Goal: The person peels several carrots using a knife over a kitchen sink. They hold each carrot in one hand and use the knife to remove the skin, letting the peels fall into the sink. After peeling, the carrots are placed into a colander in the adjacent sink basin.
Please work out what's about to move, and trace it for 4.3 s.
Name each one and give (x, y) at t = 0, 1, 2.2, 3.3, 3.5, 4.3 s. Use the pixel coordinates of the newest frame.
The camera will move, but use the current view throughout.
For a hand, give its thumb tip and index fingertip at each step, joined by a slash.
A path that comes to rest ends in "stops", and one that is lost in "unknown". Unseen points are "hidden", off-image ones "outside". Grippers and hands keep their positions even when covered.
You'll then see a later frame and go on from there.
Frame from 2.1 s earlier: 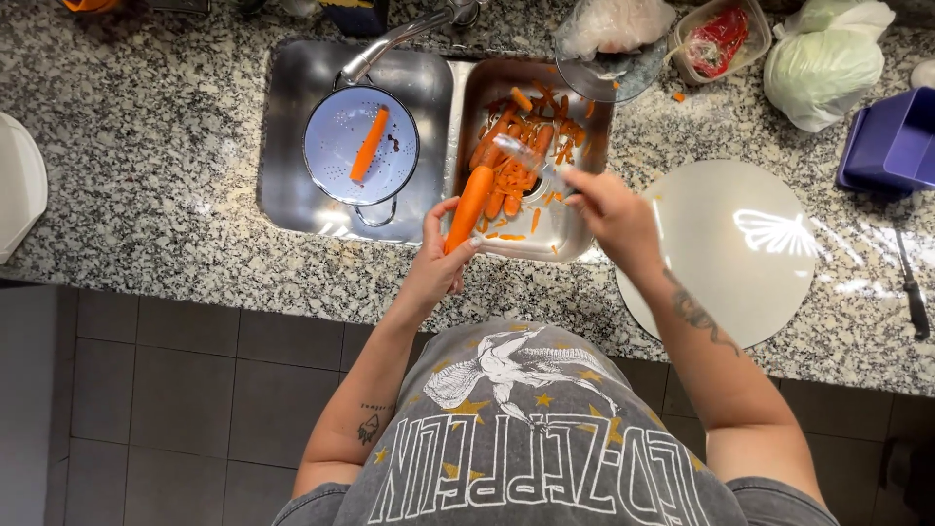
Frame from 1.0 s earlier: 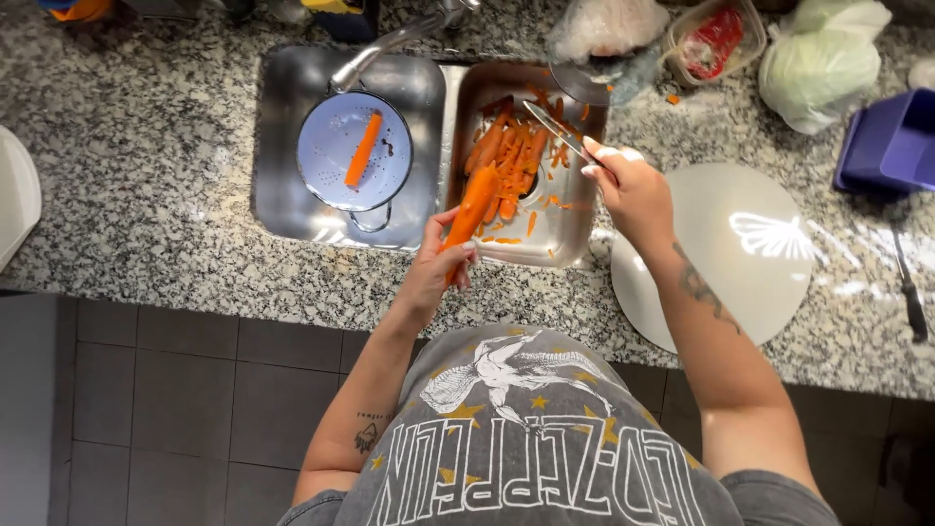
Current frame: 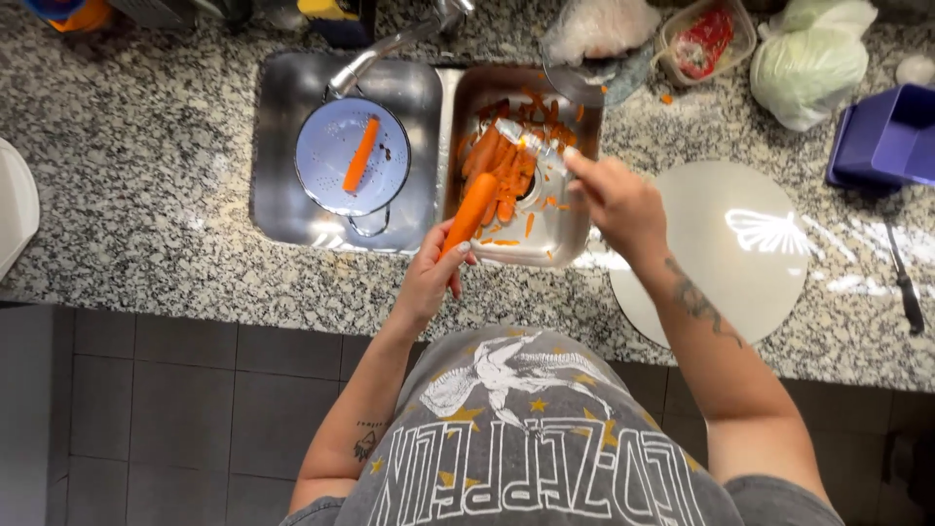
black-handled peeling knife: (549, 150) (517, 179) (513, 194) (551, 150) (503, 201) (506, 200)
right hand: (570, 187)/(567, 158) (550, 209)/(542, 185) (550, 223)/(541, 198) (576, 188)/(573, 158) (537, 228)/(526, 202) (544, 221)/(529, 201)

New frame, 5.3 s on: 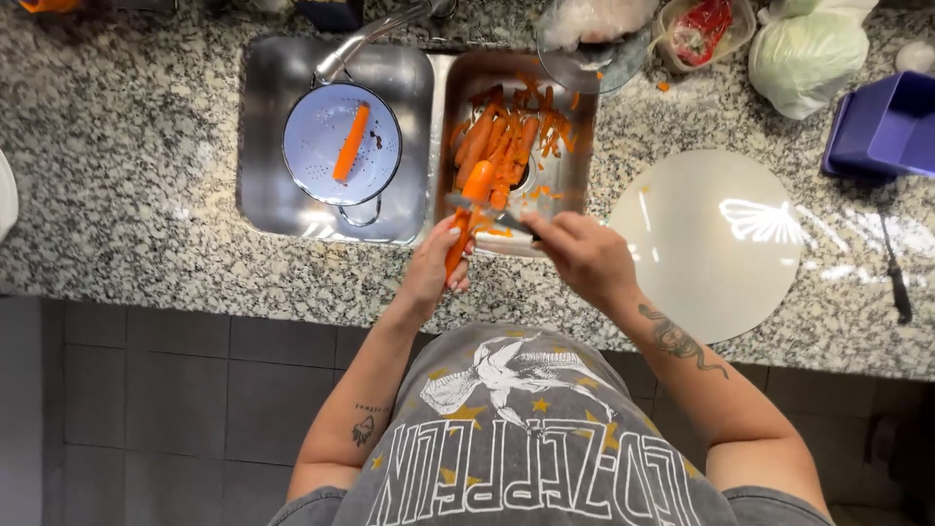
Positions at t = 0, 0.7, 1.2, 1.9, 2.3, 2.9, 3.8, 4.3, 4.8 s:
black-handled peeling knife: (498, 218) (560, 178) (519, 218) (546, 165) (534, 183) (547, 177) (516, 256) (548, 188) (575, 145)
orange carrot: (465, 216) (522, 257) (488, 253) (486, 235) (493, 237) (499, 229) (486, 231) (483, 244) (484, 243)
left hand: (454, 229)/(471, 214) (514, 276)/(523, 258) (496, 277)/(484, 247) (469, 259)/(483, 236) (483, 262)/(488, 236) (488, 265)/(488, 230) (498, 275)/(488, 239) stops
right hand: (537, 241)/(532, 217) (594, 195)/(584, 179) (560, 236)/(544, 218) (577, 197)/(571, 168) (567, 222)/(557, 195) (583, 207)/(573, 181) (555, 275)/(542, 252) (583, 220)/(575, 193) (601, 172)/(598, 151)

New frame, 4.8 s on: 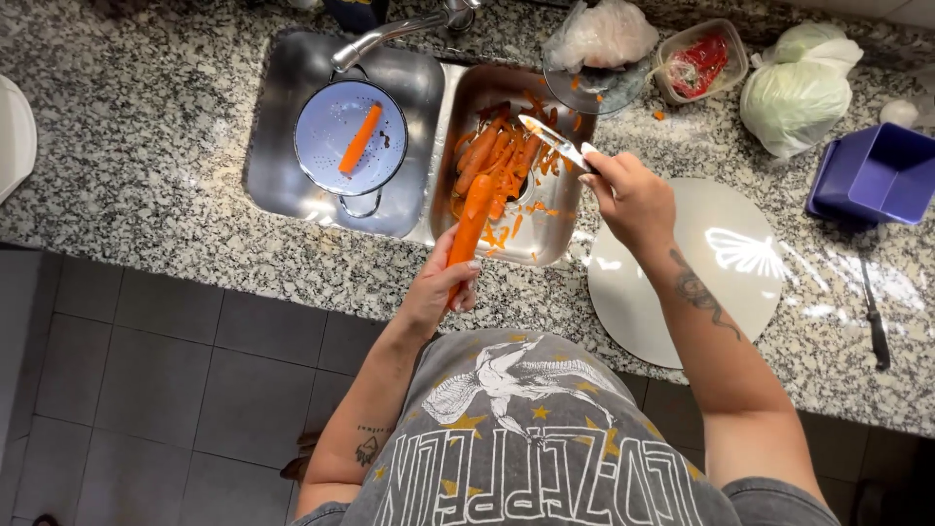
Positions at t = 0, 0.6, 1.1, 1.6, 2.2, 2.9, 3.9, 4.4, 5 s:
black-handled peeling knife: (565, 149) (543, 161) (511, 198) (564, 149) (539, 215) (523, 184) (598, 196) (599, 171) (607, 189)
orange carrot: (469, 231) (468, 227) (468, 234) (476, 229) (505, 258) (492, 219) (489, 170) (547, 180) (549, 189)
left hand: (475, 267)/(470, 223) (474, 263)/(468, 219) (474, 263)/(468, 220) (474, 266)/(474, 224) (487, 268)/(507, 244) (485, 239)/(484, 215) (519, 195)/(492, 178) (516, 204)/(514, 195) (512, 172)/(501, 158)
right hand: (588, 177)/(586, 157) (573, 193)/(567, 169) (542, 225)/(536, 198) (582, 186)/(586, 176) (532, 279)/(550, 236) (524, 204)/(526, 229) (553, 215)/(569, 195) (569, 139)/(575, 146) (593, 175)/(584, 186)

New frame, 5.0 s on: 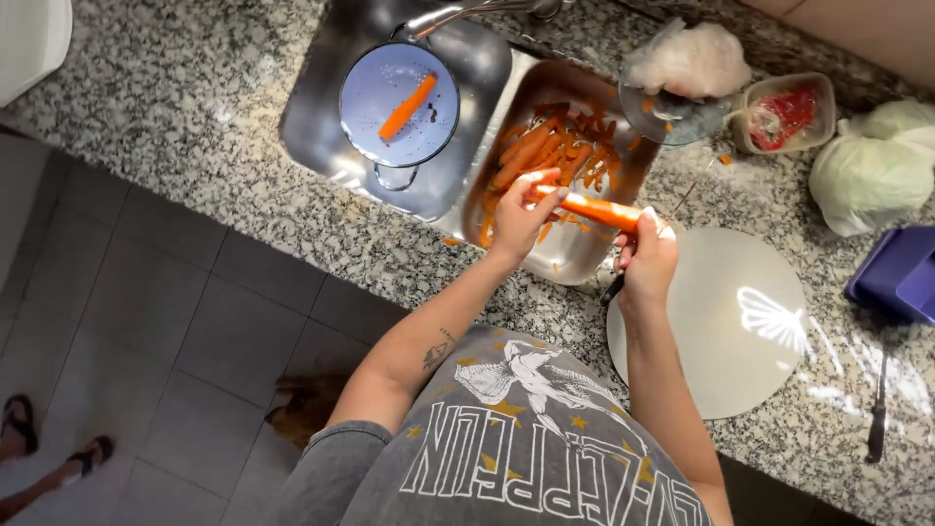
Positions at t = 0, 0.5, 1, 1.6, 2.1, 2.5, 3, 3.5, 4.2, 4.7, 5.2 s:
black-handled peeling knife: (657, 231) (616, 250) (660, 257) (631, 220) (552, 242) (649, 196) (577, 227) (532, 264) (635, 200) (549, 239) (568, 222)
orange carrot: (592, 209) (588, 195) (408, 109) stops
orange carrot: (523, 155) (523, 155) (523, 155) (530, 160) (554, 201) (524, 249) (519, 254) (530, 238) (528, 232) stops
left hand: (564, 190)/(555, 171) (587, 195)/(586, 202) (427, 110)/(405, 97) (538, 182)/(518, 175) (543, 249)/(540, 228) (515, 299)/(521, 264) (514, 297)/(512, 257) (514, 298)/(514, 255) (523, 276)/(516, 226) (508, 265)/(515, 240) (513, 265)/(522, 242)
right hand: (647, 213)/(634, 221) (605, 213)/(623, 214) (641, 247)/(640, 235) (621, 251)/(637, 234) (570, 276)/(571, 250) (652, 230)/(661, 218) (594, 268)/(592, 243) (557, 301)/(550, 276) (640, 236)/(645, 219) (571, 274)/(565, 251) (587, 260)/(584, 237)

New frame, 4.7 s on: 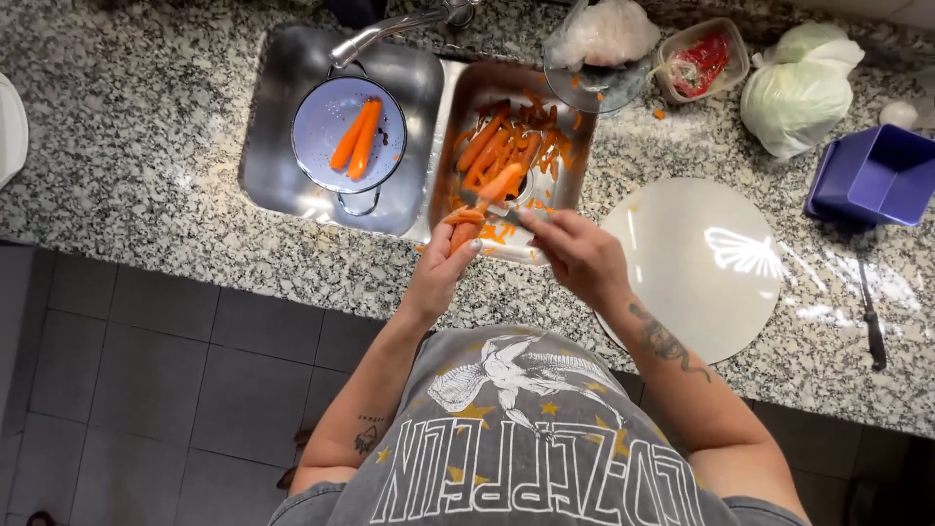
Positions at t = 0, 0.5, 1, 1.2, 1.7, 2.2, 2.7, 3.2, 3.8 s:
black-handled peeling knife: (505, 213) (520, 194) (499, 215) (571, 163) (561, 162) (569, 161) (495, 220) (511, 204) (535, 177)
left hand: (472, 245)/(474, 221) (474, 242)/(479, 220) (477, 243)/(471, 208) (469, 248)/(469, 218) (472, 251)/(471, 213) (470, 238)/(462, 198) (475, 240)/(476, 214) stops
right hand: (534, 241)/(523, 220) (547, 226)/(537, 204) (524, 243)/(518, 220) (586, 194)/(589, 182) (580, 192)/(577, 176) (583, 193)/(583, 172) (521, 248)/(512, 226) (534, 235)/(529, 211) (559, 212)/(549, 184)

